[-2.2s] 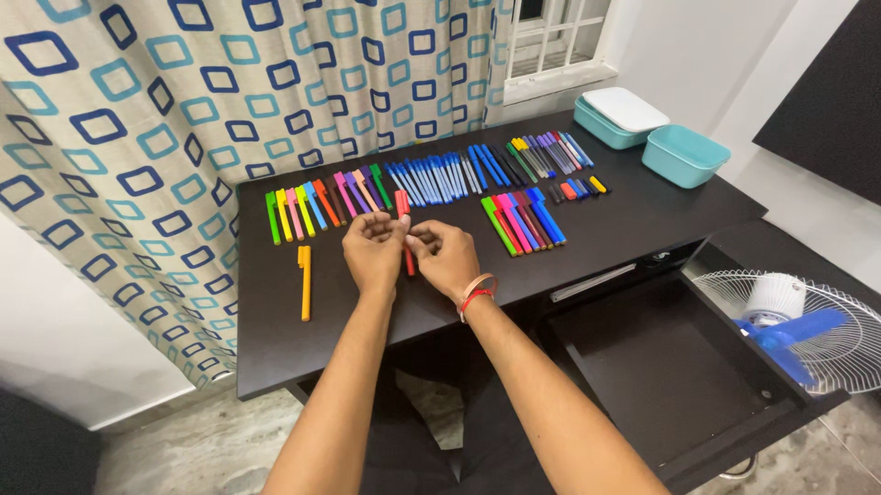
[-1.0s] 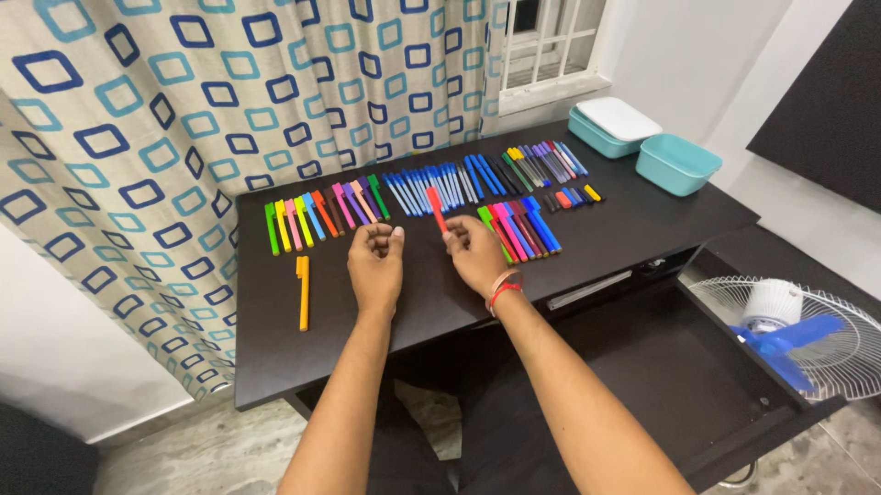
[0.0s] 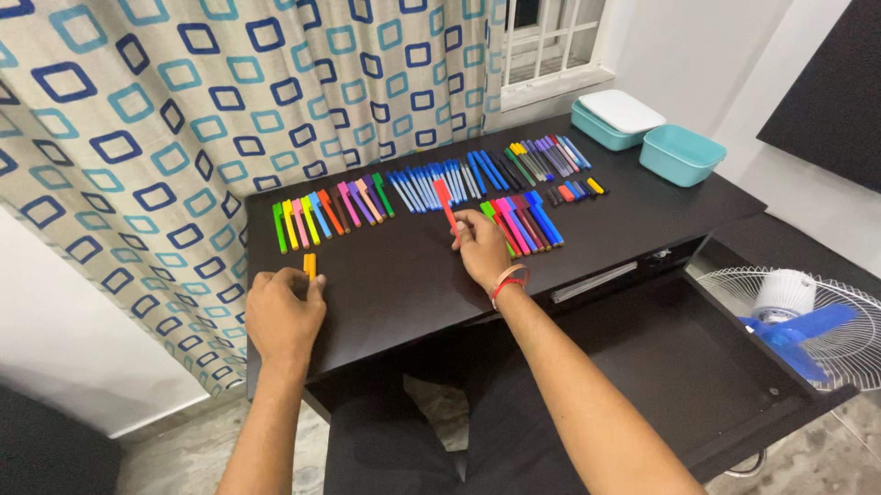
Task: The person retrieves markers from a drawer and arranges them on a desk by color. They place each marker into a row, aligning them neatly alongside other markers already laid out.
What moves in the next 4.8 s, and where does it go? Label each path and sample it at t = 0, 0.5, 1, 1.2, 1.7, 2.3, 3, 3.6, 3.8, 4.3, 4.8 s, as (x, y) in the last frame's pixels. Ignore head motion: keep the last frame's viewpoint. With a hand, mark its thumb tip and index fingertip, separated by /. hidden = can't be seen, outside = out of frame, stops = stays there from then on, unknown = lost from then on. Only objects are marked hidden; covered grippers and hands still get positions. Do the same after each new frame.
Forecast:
red pen: (450, 214) (450, 215) (456, 217) (458, 217) (438, 221) (436, 222) (443, 222) (443, 223) (443, 223) (436, 223) (434, 227)
orange pen: (311, 275) (335, 247) (411, 215) (416, 218) (416, 214) (419, 214) (435, 224) (436, 225) (435, 225) (427, 219) (425, 221)
left hand: (321, 279)/(303, 281) (337, 253)/(327, 246) (405, 215)/(411, 214) (408, 215)/(413, 212) (410, 213)/(412, 209) (416, 213)/(413, 200) (433, 223)/(435, 213) (435, 224)/(442, 216) (436, 224)/(442, 217) (425, 220)/(429, 213) (418, 217)/(406, 209)
right hand: (459, 223)/(452, 219) (460, 223)/(453, 220) (467, 219)/(456, 215) (465, 218)/(456, 216) (444, 229)/(441, 224) (442, 230)/(439, 223) (443, 227)/(442, 216) (443, 229)/(441, 216) (443, 228)/(443, 216) (435, 236)/(441, 213) (439, 243)/(440, 227)

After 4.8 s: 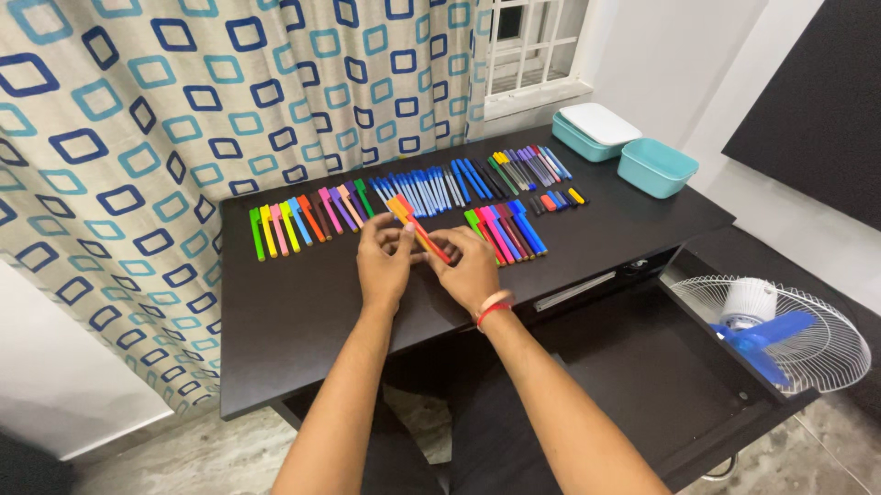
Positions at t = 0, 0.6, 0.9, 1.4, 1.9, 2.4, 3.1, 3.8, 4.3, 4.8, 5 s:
red pen: (427, 238) (472, 234) stops
orange pen: (417, 231) (463, 235) stops
light green pen: (257, 235) (257, 235) (257, 235) (257, 235) (257, 235) (257, 235) (264, 226) (257, 248) (299, 207) (392, 218) (395, 213)
left hand: (408, 227)/(396, 218) (410, 226)/(385, 218) (409, 227)/(386, 219) (409, 229)/(386, 218) (408, 229)/(386, 219) (406, 230)/(391, 222) (271, 251)/(273, 232) (260, 259)/(243, 255) (308, 236)/(297, 226) (397, 230)/(389, 223) (341, 215)/(335, 213)
right hand: (428, 253)/(430, 237) (473, 257)/(476, 248) (473, 257)/(476, 255) (474, 255)/(483, 256) (447, 251)/(452, 245) (412, 249)/(409, 241) (412, 250)/(409, 245) (411, 254)/(407, 248) (389, 251)/(399, 247) (402, 247)/(398, 230) (401, 245)/(400, 231)

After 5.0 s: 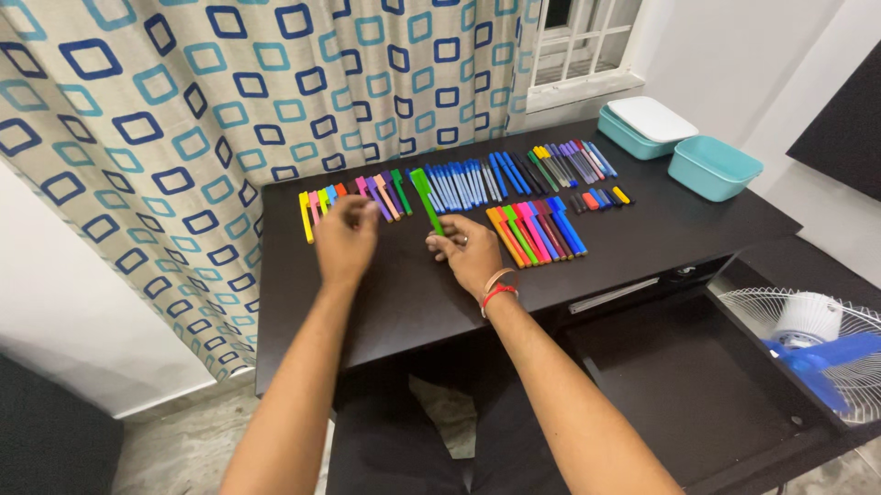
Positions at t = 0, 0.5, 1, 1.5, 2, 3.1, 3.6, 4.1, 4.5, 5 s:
yellow pen: (306, 217) (306, 211) (303, 227) (300, 230) (313, 227) (386, 197) (406, 205) stops
left hand: (375, 205)/(369, 202) (309, 228)/(304, 229) (308, 236)/(299, 231) (307, 237)/(294, 234) (321, 237)/(302, 229) (387, 204)/(383, 192) (410, 211)/(403, 198) stops

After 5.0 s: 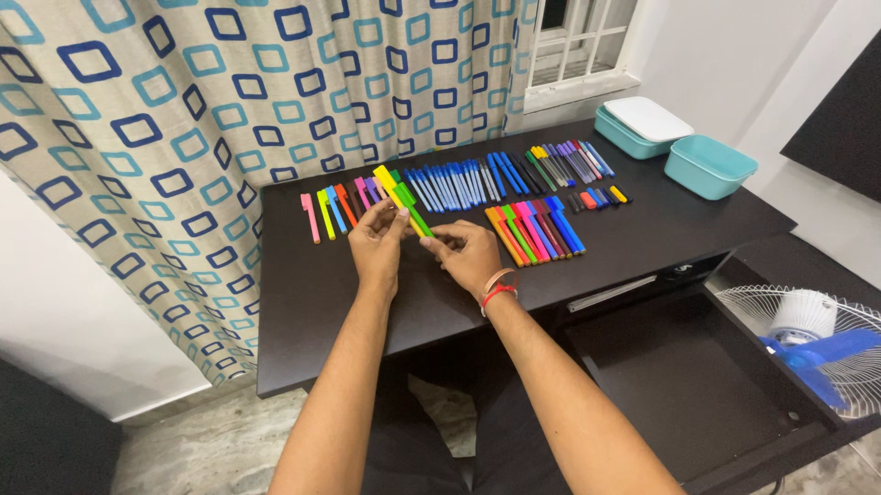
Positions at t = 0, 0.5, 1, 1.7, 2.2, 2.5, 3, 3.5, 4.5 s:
light green pen: (416, 214) (417, 215) (425, 214) (432, 218) (433, 216) (425, 214) (474, 228) (495, 235) (500, 240)
yellow pen: (401, 205) (402, 204) (414, 211) (425, 219) (426, 219) (417, 215) (464, 228) (487, 237) (493, 242)
left hand: (404, 210)/(399, 197) (404, 211)/(399, 198) (417, 217)/(414, 206) (428, 225)/(428, 215) (430, 225)/(429, 216) (422, 218)/(414, 213) stops
right hand: (423, 242)/(427, 233) (422, 243)/(426, 231) (427, 240)/(431, 227) (432, 240)/(438, 228) (432, 241)/(439, 227) (426, 245)/(435, 225) (469, 251)/(477, 240) (493, 256)/(499, 254) (428, 248)/(424, 237)

